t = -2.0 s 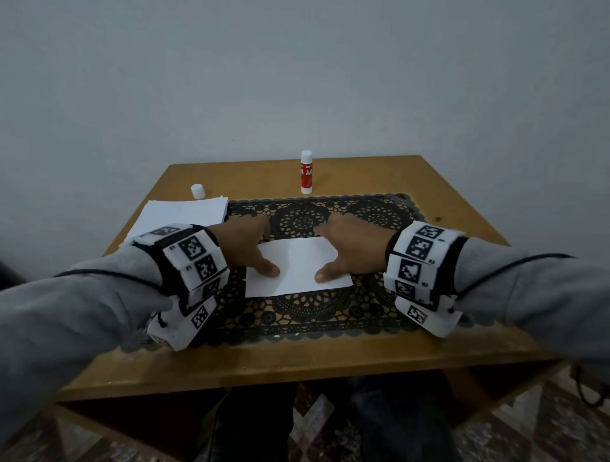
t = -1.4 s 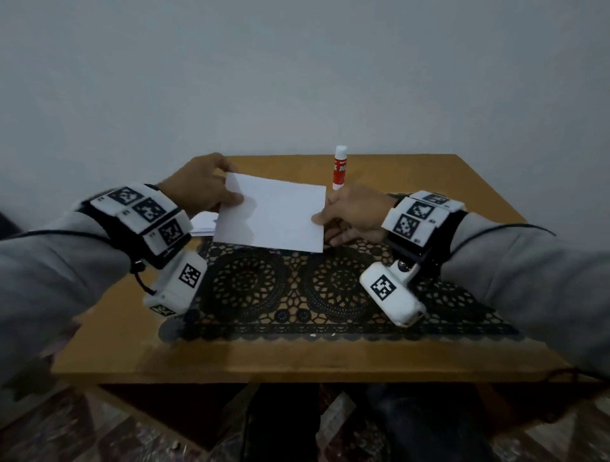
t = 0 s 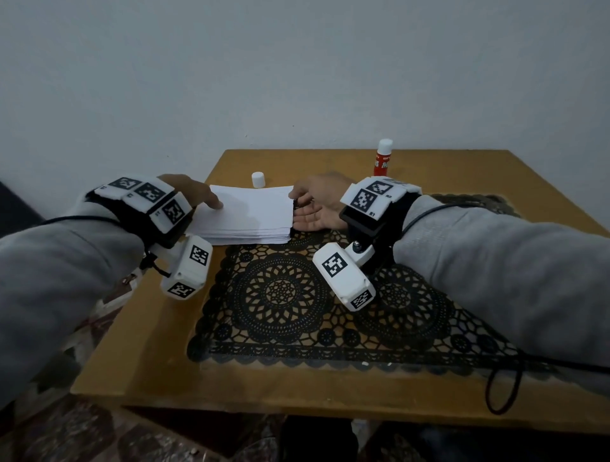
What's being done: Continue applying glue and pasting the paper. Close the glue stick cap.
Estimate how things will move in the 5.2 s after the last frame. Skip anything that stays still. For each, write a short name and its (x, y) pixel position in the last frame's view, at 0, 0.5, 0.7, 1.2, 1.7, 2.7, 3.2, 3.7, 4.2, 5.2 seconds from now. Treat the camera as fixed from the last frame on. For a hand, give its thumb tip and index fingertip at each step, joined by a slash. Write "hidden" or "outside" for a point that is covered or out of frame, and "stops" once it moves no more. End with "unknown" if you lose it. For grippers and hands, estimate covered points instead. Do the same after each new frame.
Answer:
stack of white paper: (245, 215) (254, 218) (255, 215) (313, 184) (411, 209) (423, 211) (405, 220) (387, 240) stops
left hand: (221, 207)/(194, 204) (229, 204)/(200, 197) (234, 205)/(201, 201) (278, 178)/(276, 155) (355, 205)/(337, 170) (352, 203)/(372, 155) (333, 213)/(352, 172) (333, 233)/(348, 208) (334, 182)/(336, 164) (382, 166)/(380, 172)
right hand: (290, 200)/(297, 208) (296, 204)/(302, 212) (298, 204)/(303, 212) (346, 203)/(338, 189) (439, 208)/(447, 168) (455, 203)/(449, 176) (437, 213)/(428, 173) (417, 232)/(418, 210) (383, 171)/(395, 162) (383, 194)/(375, 191)

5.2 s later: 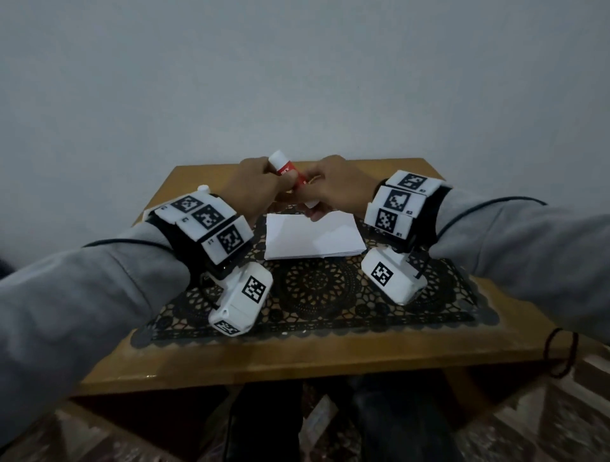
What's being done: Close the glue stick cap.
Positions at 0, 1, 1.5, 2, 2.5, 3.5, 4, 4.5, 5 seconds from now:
red and white glue stick: (292, 175) (286, 187) (289, 186) (293, 189) (294, 190) (298, 182) (305, 187) (307, 196) (305, 195)
white glue stick cap: (203, 190) (203, 190) (203, 190) (203, 190) (203, 190) (245, 180) (271, 175) (275, 180) (271, 180)
left hand: (295, 175)/(295, 180) (285, 182)/(287, 190) (286, 184)/(290, 191) (290, 185)/(295, 190) (290, 186)/(292, 190) (205, 196)/(213, 197) (276, 158)/(280, 176) (285, 152)/(275, 192) (270, 171)/(266, 190)
right hand: (297, 197)/(292, 195) (295, 213)/(299, 217) (297, 211)/(305, 215) (294, 216)/(306, 213) (296, 222)/(316, 216) (302, 198)/(301, 196) (310, 202)/(307, 202) (310, 208)/(308, 208) (310, 205)/(304, 202)

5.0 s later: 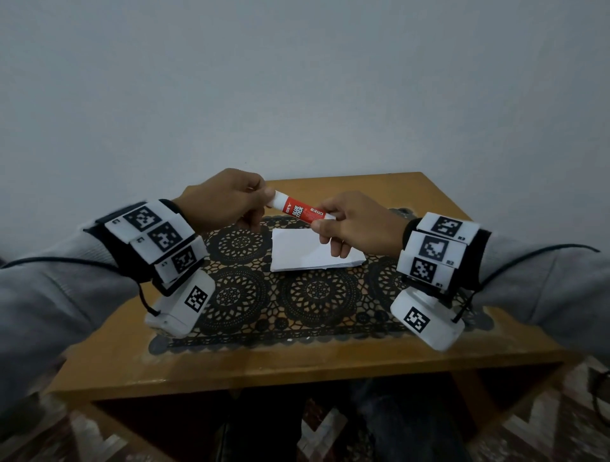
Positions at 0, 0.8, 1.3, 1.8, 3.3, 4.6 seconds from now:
white glue stick cap: (274, 199) (277, 201) (286, 208) (287, 206) (285, 203) (278, 199)
left hand: (274, 191)/(270, 207) (277, 210)/(278, 209) (282, 199)/(275, 217) (281, 204)/(283, 203) (285, 192)/(282, 207) (278, 179)/(275, 198)
right hand: (311, 220)/(305, 217) (315, 222)/(305, 221) (322, 221)/(314, 220) (324, 219)/(321, 221) (320, 214)/(323, 206) (298, 214)/(296, 198)

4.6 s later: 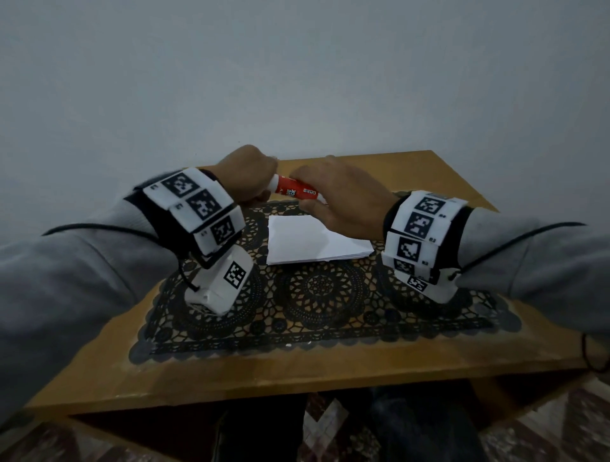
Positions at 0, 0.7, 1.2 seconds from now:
white glue stick cap: (273, 183) (304, 166) (306, 171)
left hand: (273, 160)/(270, 182) (270, 181)/(262, 196) (272, 192)/(263, 204)
right hand: (296, 200)/(294, 182) (303, 202)/(305, 190) (303, 208)/(307, 191)

